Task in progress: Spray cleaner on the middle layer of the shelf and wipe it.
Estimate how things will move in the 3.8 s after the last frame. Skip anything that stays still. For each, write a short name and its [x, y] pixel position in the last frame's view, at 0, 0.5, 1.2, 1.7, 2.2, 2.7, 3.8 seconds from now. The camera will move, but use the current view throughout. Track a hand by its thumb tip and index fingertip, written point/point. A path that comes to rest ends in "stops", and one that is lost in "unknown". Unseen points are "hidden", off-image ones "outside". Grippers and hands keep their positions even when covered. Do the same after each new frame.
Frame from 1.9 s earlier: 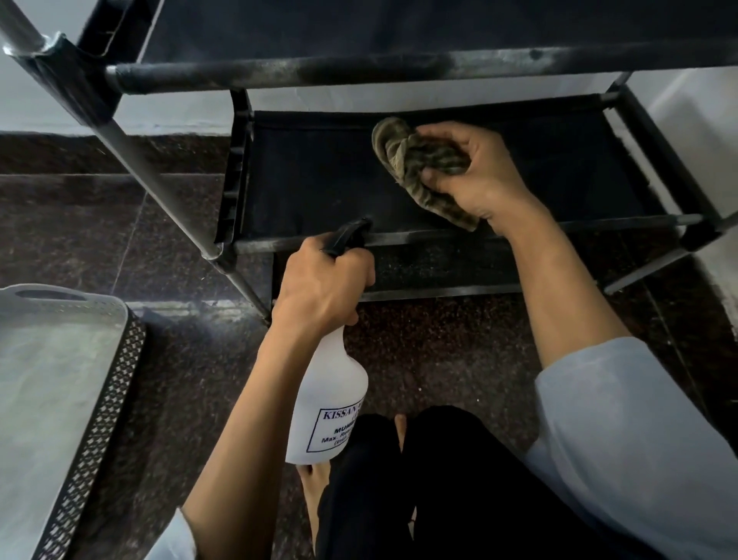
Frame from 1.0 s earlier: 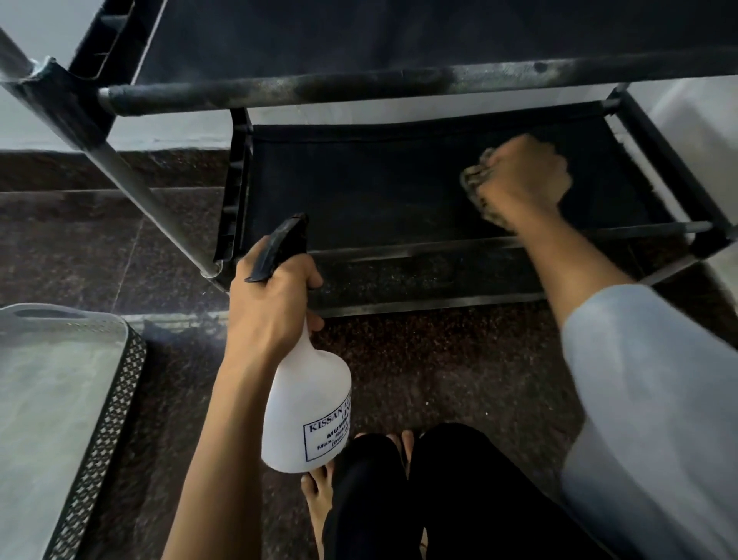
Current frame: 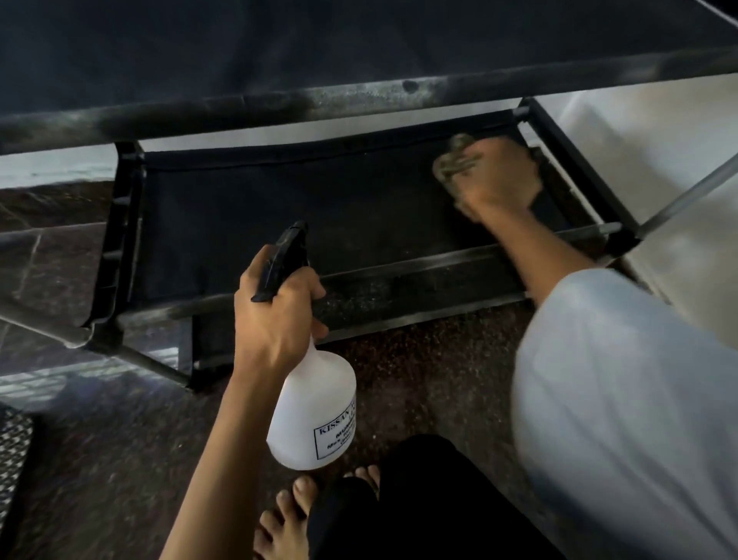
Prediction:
white spray bottle with black trigger: [312, 390] [317, 387] [345, 381] [368, 380] [374, 379] [368, 379] [375, 375]
olive checked cleaning cloth: [453, 169] [312, 200] [340, 173] [399, 213] [487, 205] [544, 207] [420, 228]
left hand: [312, 281]/[311, 279] [310, 283]/[310, 284] [352, 274]/[348, 251] [376, 281]/[373, 268] [375, 282]/[375, 277] [371, 279]/[371, 276] [378, 283]/[379, 272]
right hand: [464, 160]/[470, 161] [320, 198]/[320, 189] [346, 175]/[343, 167] [404, 219]/[397, 196] [486, 208]/[478, 188] [563, 227]/[541, 213] [430, 233]/[417, 230]

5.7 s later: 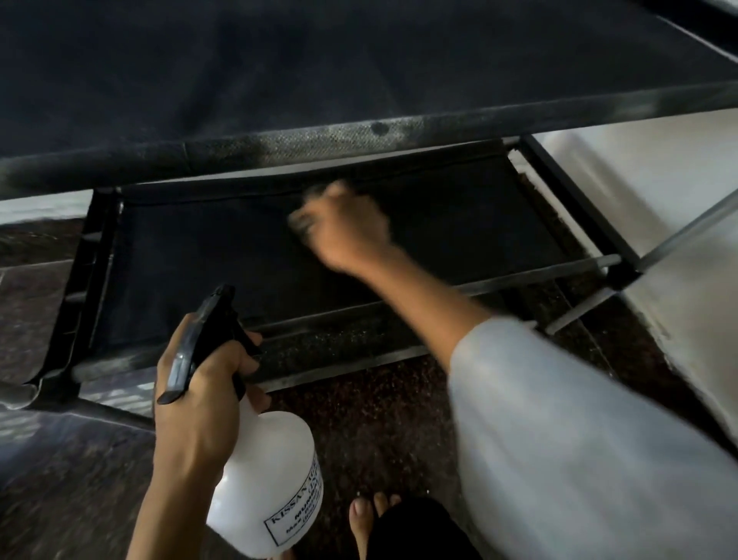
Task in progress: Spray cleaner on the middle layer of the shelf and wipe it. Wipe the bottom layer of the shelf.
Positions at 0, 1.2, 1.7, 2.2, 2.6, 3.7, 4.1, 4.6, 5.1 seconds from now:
white spray bottle with black trigger: [265, 460] outside outside outside outside outside outside outside outside
olive checked cleaning cloth: [307, 215] [235, 364] [415, 325] [504, 331] [525, 336] [324, 335] [285, 338] [191, 376] [234, 337]
left hand: [249, 353]/[262, 342] [185, 522]/[189, 511] [211, 492]/[217, 478] [338, 441]/[338, 440] [404, 419]/[404, 426] [220, 471]/[198, 408] [190, 462]/[171, 414] [181, 453]/[164, 434] [174, 457]/[163, 428]
right hand: [325, 211]/[326, 197] [245, 370]/[226, 353] [410, 323]/[418, 300] [503, 332]/[520, 314] [528, 335]/[544, 318] [331, 342]/[317, 326] [294, 342]/[283, 330] [200, 379]/[187, 363] [232, 339]/[228, 314]

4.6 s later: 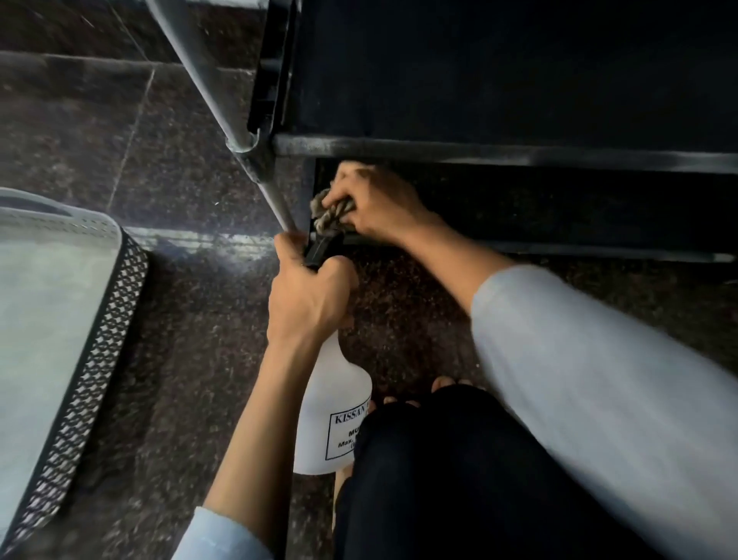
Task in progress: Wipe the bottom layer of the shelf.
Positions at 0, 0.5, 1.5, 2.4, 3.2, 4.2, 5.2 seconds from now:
white spray bottle with black trigger: [331, 393] [328, 394] [326, 394] [326, 390] [327, 387] [401, 387] [454, 381]
olive checked cleaning cloth: [330, 211] [369, 187] [384, 207] [355, 207] [402, 213] [550, 206] [558, 189]
left hand: [346, 268]/[321, 249] [341, 267]/[324, 243] [337, 261]/[322, 238] [333, 266]/[317, 235] [334, 266]/[316, 234] [424, 263]/[401, 218] [486, 267]/[468, 220]
right hand: [338, 216]/[327, 197] [369, 188]/[367, 161] [394, 211]/[374, 195] [370, 206]/[346, 190] [422, 218]/[394, 203] [573, 208]/[560, 196] [581, 195]/[583, 177]

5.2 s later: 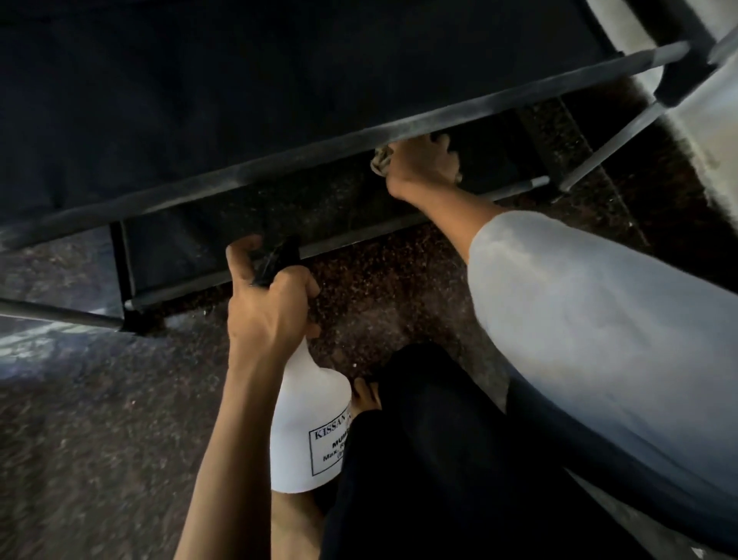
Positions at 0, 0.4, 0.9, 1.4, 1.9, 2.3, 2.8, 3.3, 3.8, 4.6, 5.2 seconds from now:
white spray bottle with black trigger: [308, 404] [300, 406] [309, 406] [318, 399] [337, 392] [331, 395] [313, 405] [272, 430] [226, 458] [242, 452] [300, 421]
olive checked cleaning cloth: [382, 160] [264, 216] [395, 172] [449, 158] [330, 215] [466, 137] [299, 216] [431, 171] [140, 255] [359, 188] [385, 179]
left hand: [303, 278]/[273, 236] [289, 281]/[263, 241] [306, 279]/[280, 240] [316, 274]/[290, 233] [340, 269]/[319, 227] [333, 273]/[307, 229] [311, 283]/[284, 239] [261, 308]/[236, 273] [191, 337]/[169, 308] [217, 332]/[229, 334] [287, 301]/[298, 304]
right hand: [401, 161]/[401, 141] [287, 217]/[261, 200] [406, 170]/[401, 156] [473, 165]/[456, 148] [357, 204]/[326, 194] [480, 153]/[482, 123] [329, 222]/[295, 205] [450, 174]/[433, 157] [163, 246]/[142, 238] [376, 182]/[389, 168] [406, 174]/[397, 168]

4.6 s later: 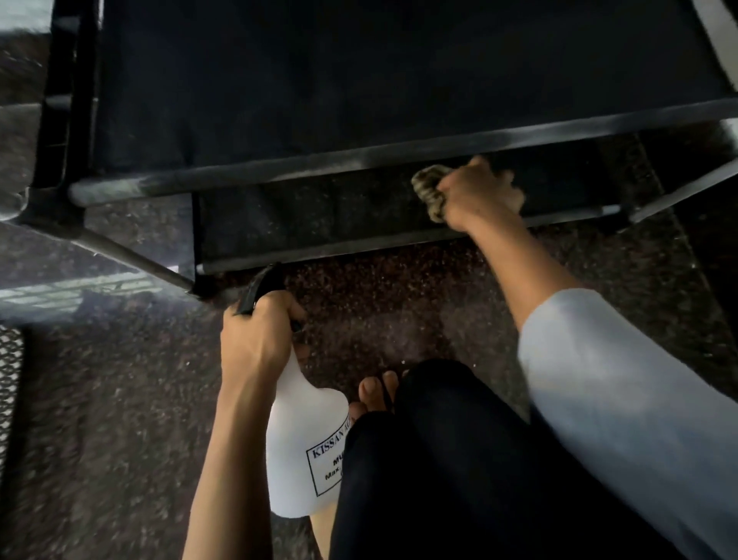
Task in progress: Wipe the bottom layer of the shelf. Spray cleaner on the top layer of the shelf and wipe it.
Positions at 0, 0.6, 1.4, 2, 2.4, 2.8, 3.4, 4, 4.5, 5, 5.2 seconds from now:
white spray bottle with black trigger: [304, 427] [362, 406] [389, 392] [346, 457] hidden hidden hidden hidden hidden hidden hidden
olive checked cleaning cloth: [430, 191] [456, 186] [361, 208] [558, 208] hidden hidden hidden hidden hidden hidden hidden
left hand: [294, 307]/[302, 311] [360, 288]/[372, 293] [388, 270]/[399, 277] [380, 291]/[382, 291] unknown
right hand: [451, 186]/[462, 175] [479, 183]/[468, 177] [380, 204]/[365, 200] [570, 216]/[562, 185] unknown

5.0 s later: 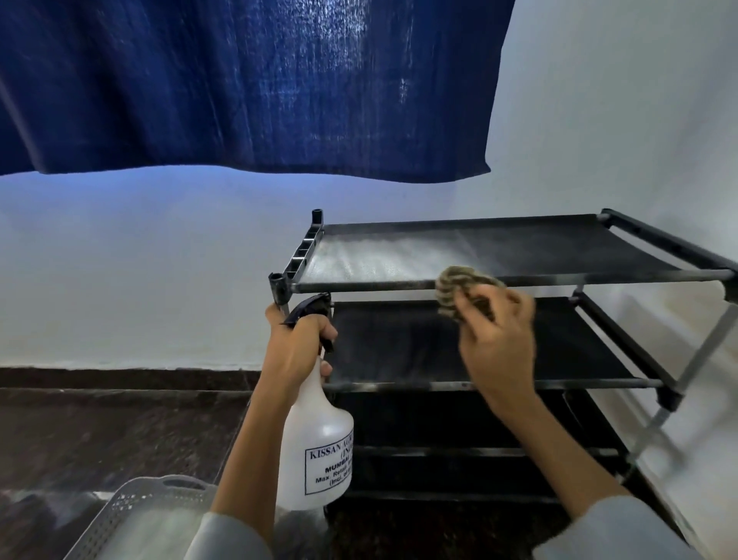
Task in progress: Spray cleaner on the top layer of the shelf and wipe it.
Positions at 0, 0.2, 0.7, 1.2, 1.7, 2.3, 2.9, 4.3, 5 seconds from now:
white spray bottle with black trigger: [314, 433] [324, 428] [337, 431] [354, 443] [345, 435] [362, 428] [417, 422] [467, 425] [452, 420]
olive checked cleaning cloth: [459, 290] [437, 295] [415, 286] [425, 297] [392, 278] [556, 231] [436, 302] [559, 233] [546, 299]
left hand: [326, 335]/[307, 310] [332, 329]/[309, 308] [347, 336]/[299, 300] [369, 338]/[320, 278] [361, 324]/[325, 268] [386, 312]/[346, 263] [435, 300]/[382, 238] [479, 316]/[423, 249] [464, 318]/[409, 254]
right hand: [468, 314]/[462, 293] [446, 312]/[436, 299] [397, 292]/[424, 271] [410, 240]/[424, 273] [379, 290]/[410, 274] [628, 201]/[574, 204] [441, 233]/[445, 273] [624, 180]/[580, 210] [562, 272]/[570, 264]

